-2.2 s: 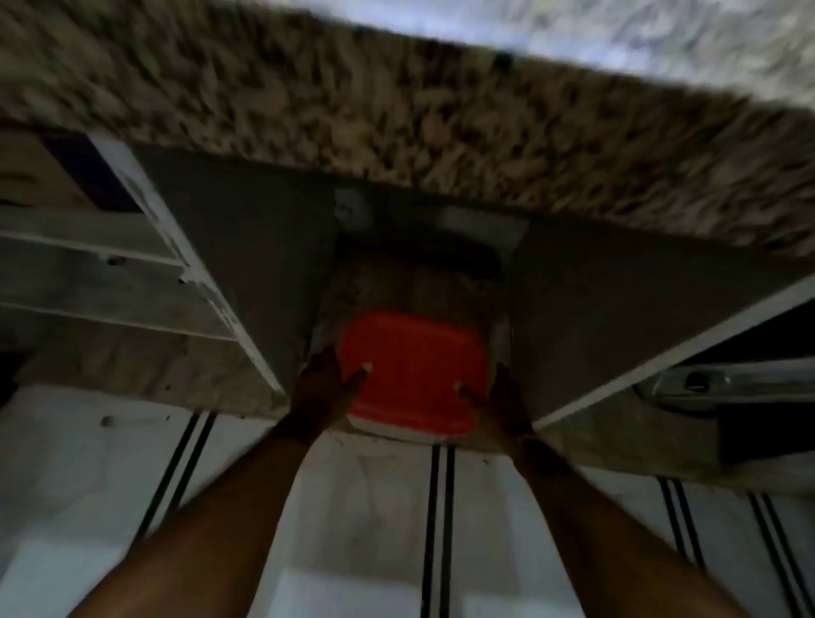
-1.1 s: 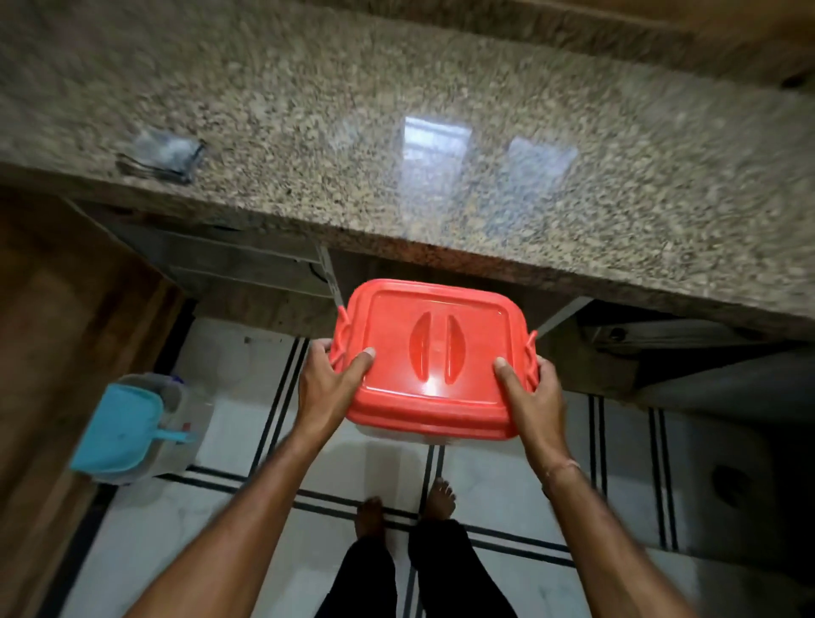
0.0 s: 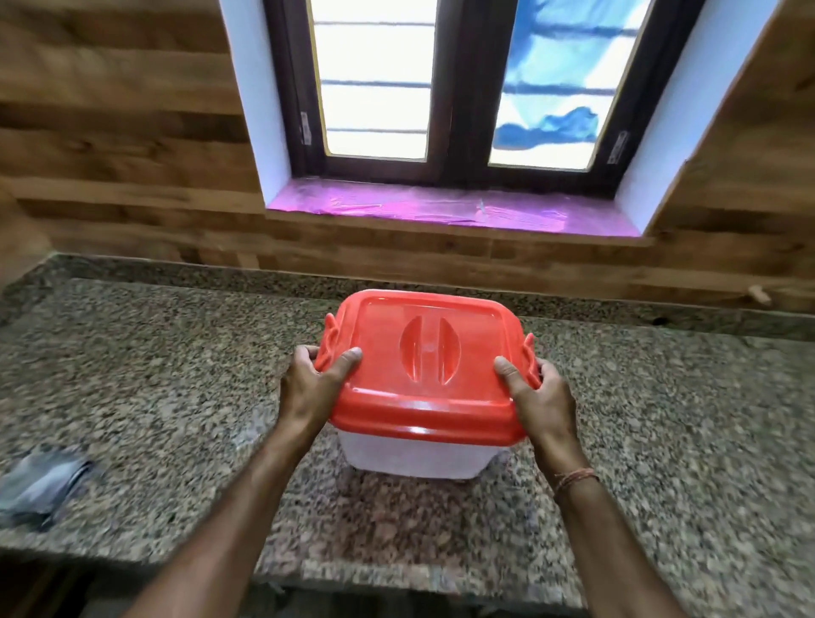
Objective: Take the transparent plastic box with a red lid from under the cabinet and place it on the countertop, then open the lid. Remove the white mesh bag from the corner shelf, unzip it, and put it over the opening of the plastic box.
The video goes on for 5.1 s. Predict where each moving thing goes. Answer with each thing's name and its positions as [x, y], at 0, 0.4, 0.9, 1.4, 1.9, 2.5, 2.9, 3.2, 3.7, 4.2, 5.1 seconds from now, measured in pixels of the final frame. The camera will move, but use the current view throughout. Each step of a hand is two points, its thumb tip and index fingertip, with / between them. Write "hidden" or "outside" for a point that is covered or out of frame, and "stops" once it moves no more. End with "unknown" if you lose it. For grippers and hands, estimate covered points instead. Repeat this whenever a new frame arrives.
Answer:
transparent plastic box: [420, 450] [430, 409] [420, 406] [422, 406] [420, 404] [422, 382] [422, 382] [427, 355] [413, 357] [401, 358] [435, 377]
red plastic lid: [428, 363] [437, 332] [433, 330] [435, 329] [435, 325] [426, 303] [534, 289] [666, 344] [610, 418] [595, 430] [592, 389]
left hand: [359, 346]/[330, 349] [376, 326]/[348, 319] [337, 318]/[356, 344] [383, 312]/[363, 306] [384, 310]/[368, 307] [377, 291]/[360, 288] [449, 253]/[438, 256] [563, 330]/[517, 333] [542, 347]/[507, 342] [542, 347]/[508, 351] [243, 241]/[215, 226]
right hand: [499, 356]/[518, 355] [509, 329]/[517, 333] [508, 313]/[518, 343] [531, 313]/[514, 355] [546, 316]/[531, 332] [501, 300]/[539, 294] [602, 316]/[622, 303] [729, 366]/[748, 353] [648, 425]/[667, 413] [640, 438]/[664, 436] [343, 208]/[351, 208]

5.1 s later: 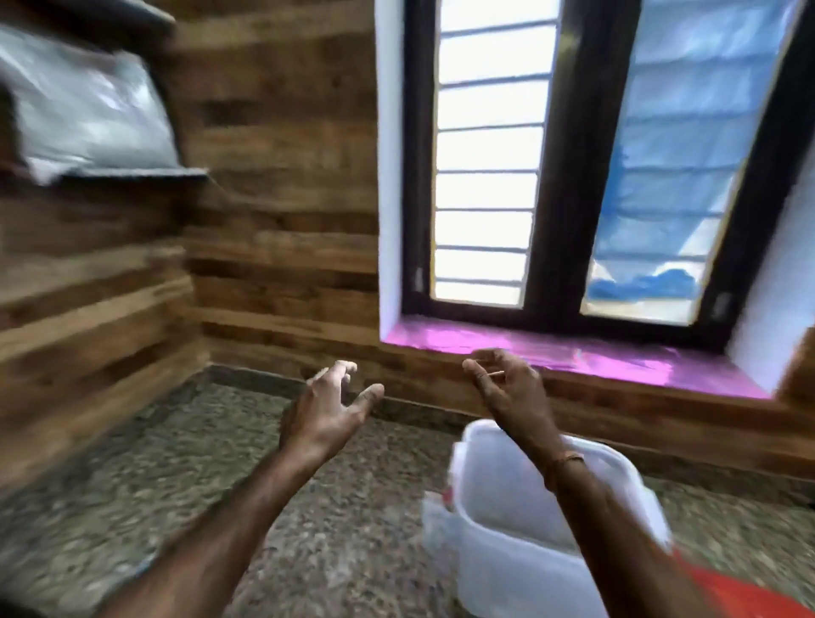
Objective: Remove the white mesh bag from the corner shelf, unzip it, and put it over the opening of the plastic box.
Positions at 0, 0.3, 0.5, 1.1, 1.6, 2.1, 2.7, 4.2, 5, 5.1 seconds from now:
white mesh zip bag: [87, 112] [87, 112] [87, 112] [68, 117] [88, 129] [135, 105] [312, 407] [308, 519] [320, 535] [328, 532]
left hand: [382, 386]/[358, 369] [222, 292]/[199, 281] [121, 214]/[94, 201] outside [2, 19]/outside outside [259, 348]/[245, 357] [232, 542]/[215, 549] [300, 498]/[286, 495] [298, 500]/[286, 498]
right hand: [466, 363]/[470, 362] [295, 276]/[306, 277] [210, 207]/[223, 211] [86, 62]/[94, 50] [93, 68]/[100, 60] [154, 37]/[163, 39] [341, 343]/[362, 340] [216, 513]/[229, 525] [357, 430]/[370, 446] [375, 414]/[386, 432]

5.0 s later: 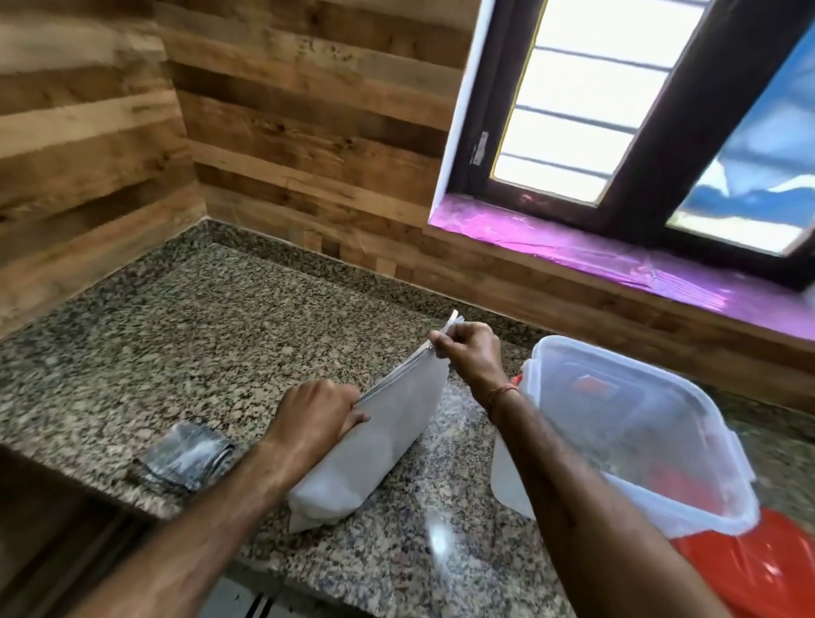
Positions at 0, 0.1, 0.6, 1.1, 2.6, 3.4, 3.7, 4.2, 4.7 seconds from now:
white mesh zip bag: [376, 433] [385, 430] [384, 432] [371, 432] [370, 450] [368, 451] [371, 451] [368, 456] [355, 463]
left hand: [371, 406]/[352, 398] [370, 408]/[352, 402] [334, 471]/[316, 410] [287, 469]/[250, 450] [269, 498]/[268, 498] [296, 500]/[273, 475] [268, 464]/[308, 489] [288, 502]/[303, 523] [303, 502]/[297, 519]
right hand: [429, 335]/[441, 355] [448, 319]/[457, 340] [448, 316]/[443, 327] [435, 319]/[450, 326] [432, 355]/[449, 354] [449, 379]/[431, 374] [408, 365]/[433, 386] [434, 390]/[433, 400] [441, 407]/[445, 406]

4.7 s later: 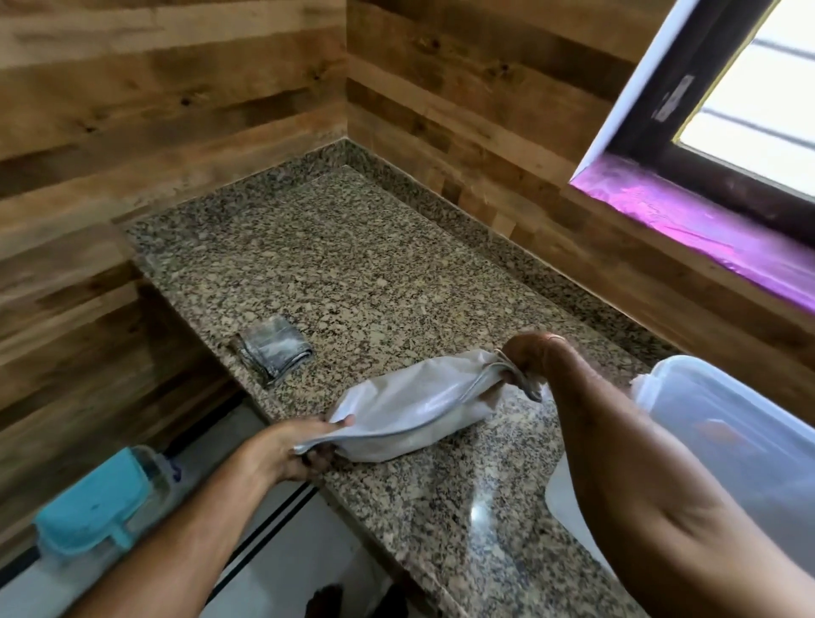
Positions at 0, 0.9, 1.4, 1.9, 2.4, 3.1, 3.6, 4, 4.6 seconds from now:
white mesh zip bag: [410, 408] [567, 295] outside outside outside [805, 460] outside outside outside
left hand: [353, 422]/[344, 435] [480, 324]/[477, 279] [732, 415]/[712, 332] outside/[762, 382] [759, 402]/[736, 429] [752, 423]/[708, 432] [788, 437]/[747, 382] [795, 429]/[758, 393] [721, 396]/[718, 407]
right hand: [516, 388]/[520, 388] [740, 245]/[727, 257] outside outside outside outside outside outside outside

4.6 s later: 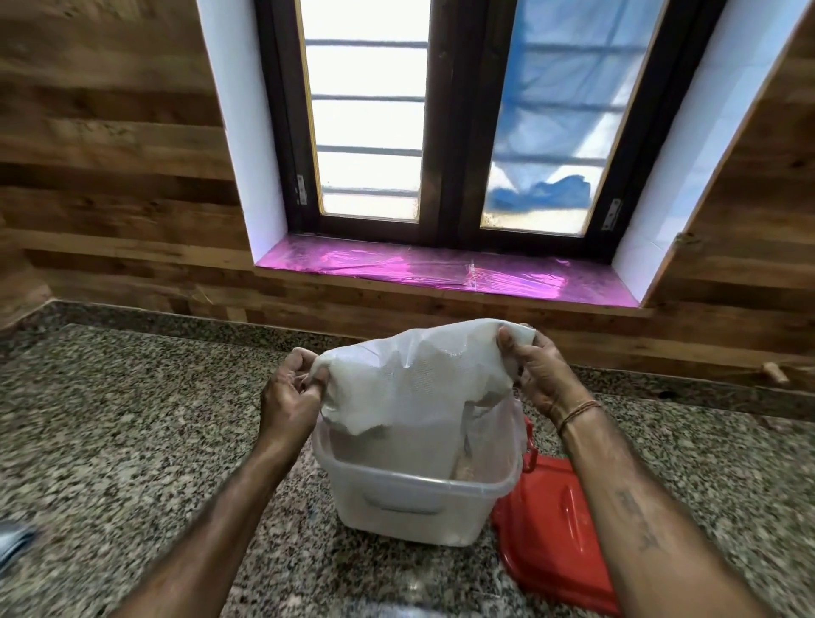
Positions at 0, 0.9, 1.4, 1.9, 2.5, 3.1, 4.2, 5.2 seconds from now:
white mesh zip bag: [418, 395] [419, 403] [417, 407] [417, 405] [432, 399] [434, 406] [434, 397] [425, 394]
left hand: [323, 367]/[323, 375] [351, 363]/[349, 358] [350, 361]/[346, 369] [366, 343]/[363, 350] [456, 319]/[446, 327] [468, 329]/[462, 340] [512, 293]/[501, 288] [465, 311]/[456, 318]
right hand: [497, 331]/[498, 332] [507, 339]/[522, 340] [492, 352]/[492, 337] [489, 329]/[497, 333] [517, 348]/[512, 336] [501, 300]/[505, 314] [489, 335]/[499, 341] [485, 309]/[495, 312]

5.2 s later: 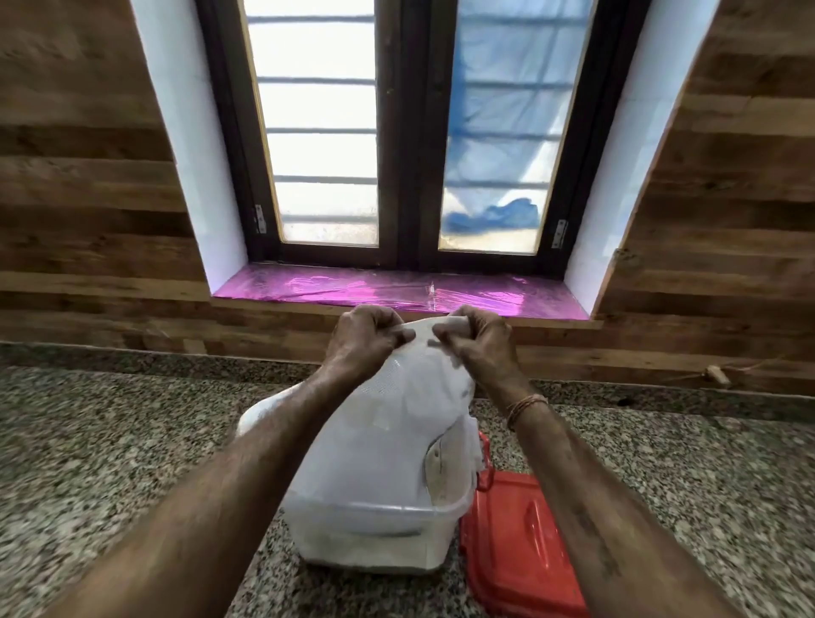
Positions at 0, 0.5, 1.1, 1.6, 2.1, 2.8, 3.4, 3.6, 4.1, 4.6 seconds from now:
white mesh zip bag: [376, 418] [372, 422] [361, 434] [365, 422] [369, 408] [392, 410] [383, 409] [374, 413] [375, 424] [371, 423]
left hand: [413, 333]/[404, 341] [382, 345]/[369, 352] [367, 362]/[359, 365] [315, 389]/[310, 371] [313, 406]/[312, 393] [317, 423]/[309, 431] [323, 404]/[329, 389] [320, 402]/[325, 395] [314, 401]/[313, 407] [308, 402]/[314, 410]
right hand: [432, 330]/[441, 333] [431, 326]/[439, 342] [396, 359]/[415, 358] [429, 346]/[442, 351] [384, 327]/[391, 331] [411, 319]/[417, 332] [401, 321]/[405, 328] [353, 327]/[351, 312] [326, 329]/[336, 330] [305, 343]/[307, 331]

